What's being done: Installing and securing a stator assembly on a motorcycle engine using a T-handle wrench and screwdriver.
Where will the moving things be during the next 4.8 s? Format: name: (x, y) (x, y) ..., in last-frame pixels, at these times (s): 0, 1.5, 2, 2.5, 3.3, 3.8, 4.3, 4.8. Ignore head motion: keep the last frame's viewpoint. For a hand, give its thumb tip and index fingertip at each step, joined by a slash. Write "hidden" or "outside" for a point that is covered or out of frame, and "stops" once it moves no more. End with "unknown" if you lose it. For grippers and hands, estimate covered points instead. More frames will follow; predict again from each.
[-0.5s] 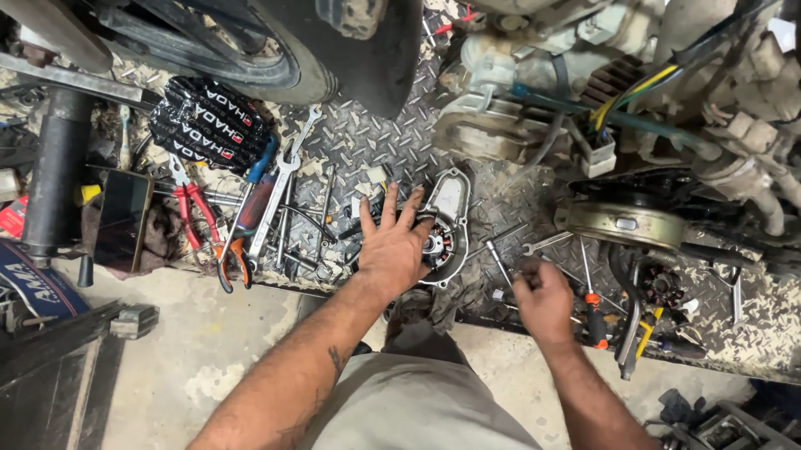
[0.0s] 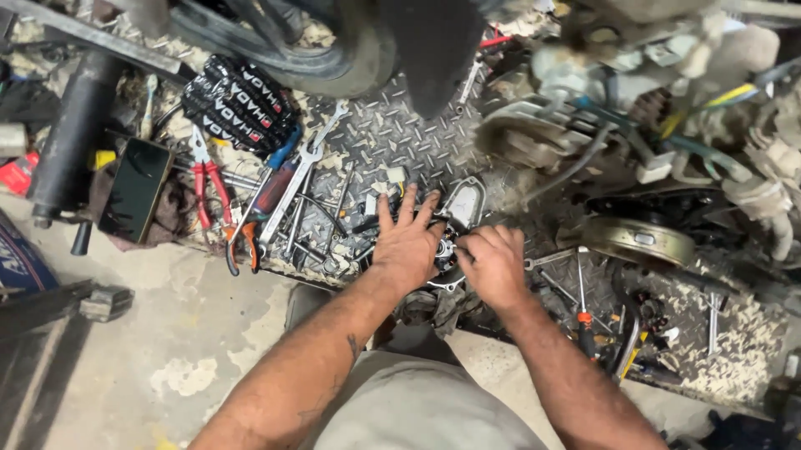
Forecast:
stator assembly in silver engine cover: (444, 246) (442, 248) (444, 249) (451, 248) (449, 253) (422, 251) stops
left hand: (435, 275)/(441, 224) (430, 274)/(438, 229) (435, 278)/(442, 229) (443, 265)/(444, 243) (444, 255)/(448, 240) (401, 284)/(400, 250) (378, 293)/(377, 259) (370, 304)/(365, 268)
right hand: (457, 253)/(458, 245) (452, 259)/(457, 250) (448, 255)/(456, 252) (528, 323)/(533, 315) (520, 293)/(527, 287) (437, 253)/(436, 245) (425, 260)/(432, 258) (419, 260)/(429, 254)

